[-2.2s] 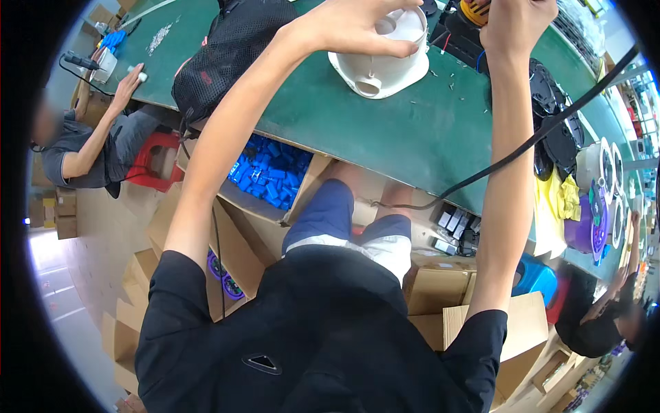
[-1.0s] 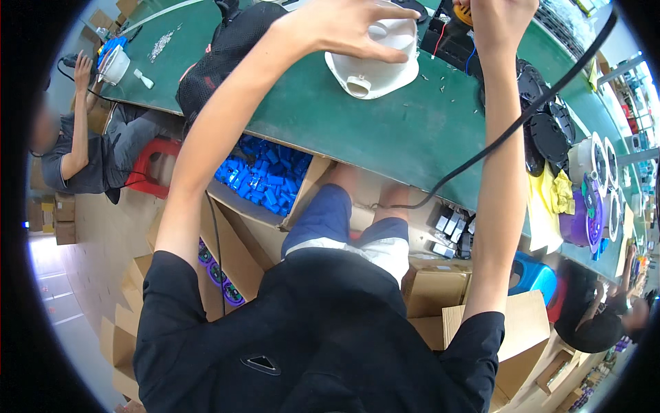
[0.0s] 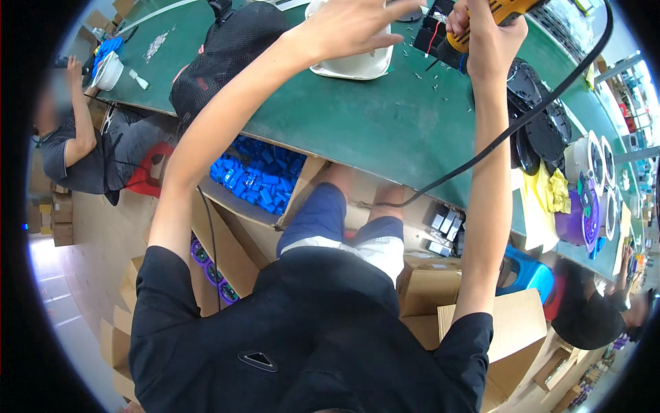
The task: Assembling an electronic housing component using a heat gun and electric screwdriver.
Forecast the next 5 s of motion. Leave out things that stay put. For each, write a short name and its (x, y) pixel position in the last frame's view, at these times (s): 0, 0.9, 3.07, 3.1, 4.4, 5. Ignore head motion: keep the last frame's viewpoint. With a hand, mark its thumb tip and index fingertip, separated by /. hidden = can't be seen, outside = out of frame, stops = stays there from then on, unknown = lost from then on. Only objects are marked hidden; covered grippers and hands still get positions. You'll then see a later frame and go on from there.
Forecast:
white plastic housing with loose wires: (351, 50) (311, 44) (324, 55) (327, 53) (266, 54) (203, 64)
yellow electric screwdriver: (495, 14) (447, 4) (487, 8) (487, 8) (422, 4) outside
left hand: (384, 47)/(421, 15) (359, 53)/(375, 2) (379, 24)/outside (375, 20)/outside (335, 59)/(372, 10) (319, 58)/(374, 10)

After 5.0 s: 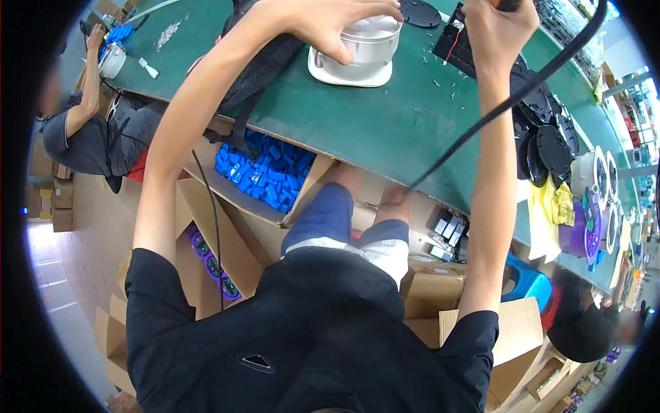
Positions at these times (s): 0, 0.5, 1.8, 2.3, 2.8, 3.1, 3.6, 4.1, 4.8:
white plastic housing with loose wires: (354, 47) (373, 35) (351, 34) outside outside outside stops
yellow electric screwdriver: (503, 3) (511, 16) (554, 6) (564, 15) (558, 9) (553, 8) (565, 18) outside outside
left hand: (344, 58)/(403, 15) (382, 54)/(385, 47) (314, 60)/(316, 60) outside outside (426, 8)/(424, 4) (436, 13)/outside outside (333, 77)/(344, 59)
right hand: outside outside outside outside outside outside outside outside (469, 373)/(464, 373)

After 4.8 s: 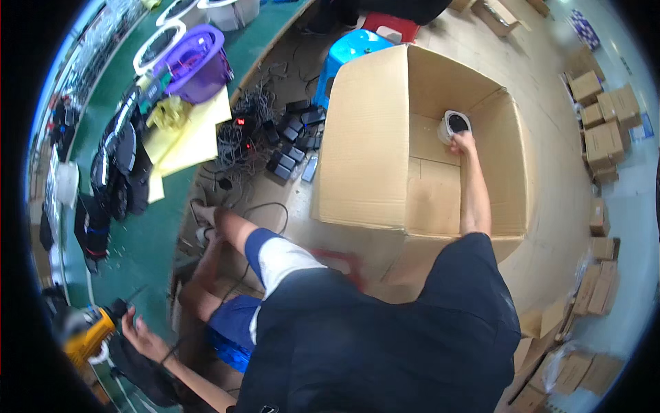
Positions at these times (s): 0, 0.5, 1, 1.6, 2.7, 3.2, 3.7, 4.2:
yellow electric screwdriver: (91, 336) hidden hidden (65, 224) hidden hidden hidden hidden
white housing with green display board: (454, 128) (462, 113) (439, 142) (373, 130) (102, 305) stops
round black display cover with white underside: (459, 124) (468, 108) (449, 109) (375, 115) (97, 306) stops
left hand: (136, 325)/(125, 315) (148, 304)/(138, 290) (148, 292)/(142, 288) (212, 284)/(200, 276) (140, 353)/(127, 348) (119, 300)/(119, 306) (115, 292)/(115, 297) (117, 295)/(112, 299)
right hand: (447, 131)/(447, 138) (460, 123)/(452, 128) (335, 49)/(335, 60) (348, 82)/(345, 86) (148, 300)/(142, 296) (214, 324)/(216, 331) (43, 168)/(44, 176) (93, 203)/(95, 196)

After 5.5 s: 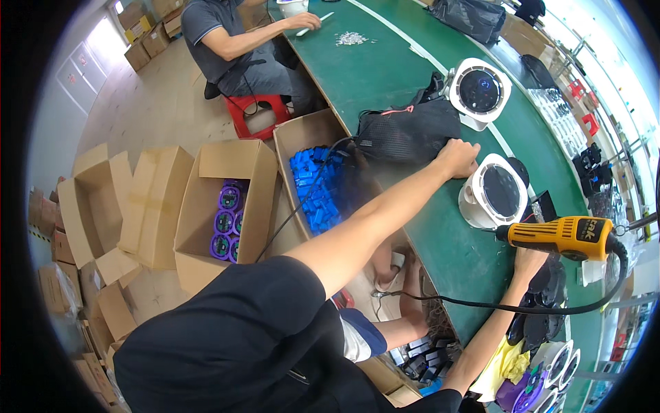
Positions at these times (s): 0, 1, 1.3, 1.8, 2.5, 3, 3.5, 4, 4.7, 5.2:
white housing with green display board: (494, 192) (494, 192) (494, 192) (494, 192) (492, 195) (482, 203) (481, 200) stops
round black display cover with white underside: (501, 190) (501, 190) (501, 190) (501, 190) (501, 190) (491, 207) (491, 204) stops
pale flat pry tool: (315, 25) (330, 29) (314, 21) (288, 69) (403, 331) (512, 236) (499, 235) (493, 238) (496, 234) (503, 235)
left hand: (472, 162)/(469, 153) (332, 45)/(320, 40) (313, 27)/(304, 23) (213, 107)/(241, 99) (506, 198)/(523, 189) (488, 200)/(509, 204) (476, 219)/(506, 216) (485, 203)/(509, 210) (479, 210)/(507, 209) (480, 210)/(506, 208)
right hand: (527, 233)/(537, 222) (537, 244)/(544, 235) (535, 244)/(540, 237) (471, 371)/(460, 366) (413, 355)/(422, 347) (524, 279)/(527, 270) (498, 294)/(501, 271) (491, 290)/(496, 265) (501, 281)/(502, 253) (503, 281)/(508, 258)

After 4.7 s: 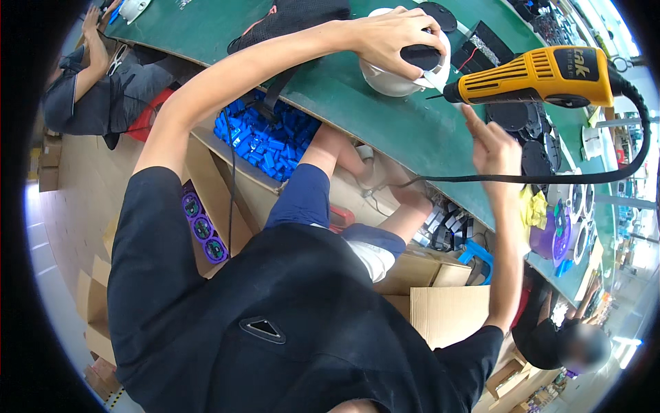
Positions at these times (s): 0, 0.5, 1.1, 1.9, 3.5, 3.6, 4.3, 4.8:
yellow electric screwdriver: (536, 80) (536, 80) (536, 80) (536, 80) (536, 80) (536, 80) (536, 80) (556, 28)
white housing with green display board: (404, 57) (404, 57) (403, 58) (412, 54) (412, 54) (412, 54) (412, 54) (424, 56)
round black display cover with white underside: (420, 53) (421, 53) (422, 53) (334, 64) hidden hidden hidden hidden
pale flat pry tool: (442, 87) (450, 85) (454, 82) (474, 118) (520, 245) (520, 248) (216, 1) (221, 1)
left hand: (412, 69)/(443, 55) (412, 68)/(441, 55) (413, 74)/(443, 59) (332, 55)/(338, 46) (390, 182)/(404, 170) (391, 202)/(409, 182) (214, 11)/outside (410, 88)/(444, 37)
right hand: (476, 132)/(461, 103) (478, 131)/(471, 106) (471, 123)/(466, 111) (482, 139)/(482, 123) (515, 201)/(520, 194) (512, 234)/(518, 222) (483, 139)/(501, 120) (590, 56)/(554, 6)

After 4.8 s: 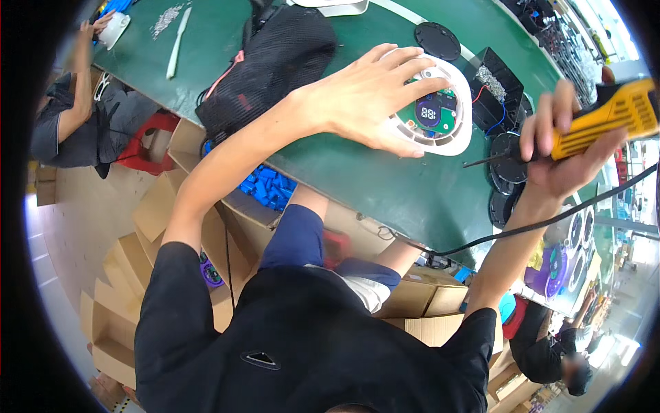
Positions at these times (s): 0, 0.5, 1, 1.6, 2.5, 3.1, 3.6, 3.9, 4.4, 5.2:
yellow electric screwdriver: (603, 122) (595, 132) (574, 127) (573, 125) (604, 138) (615, 163) (617, 169) (619, 171) (617, 165) (551, 176)
white housing with green display board: (428, 105) (448, 140) (445, 144) (446, 145) (448, 148) (442, 138) (446, 137) (443, 135) (445, 133) (460, 157)
left hand: (410, 142)/(453, 83) (445, 152)/(486, 116) (447, 159)/(482, 109) (446, 158)/(484, 109) (484, 142)/(479, 131) (463, 134)/(463, 123) (473, 133)/(470, 121) (465, 131)/(460, 115) (495, 89)/(510, 72) (444, 206)/(462, 127)
right hand: (626, 144)/(594, 62) (617, 117)/(601, 102) (615, 105)/(595, 82) (626, 95)/(604, 65) (633, 124)/(617, 114) (654, 143)/(640, 115) unknown

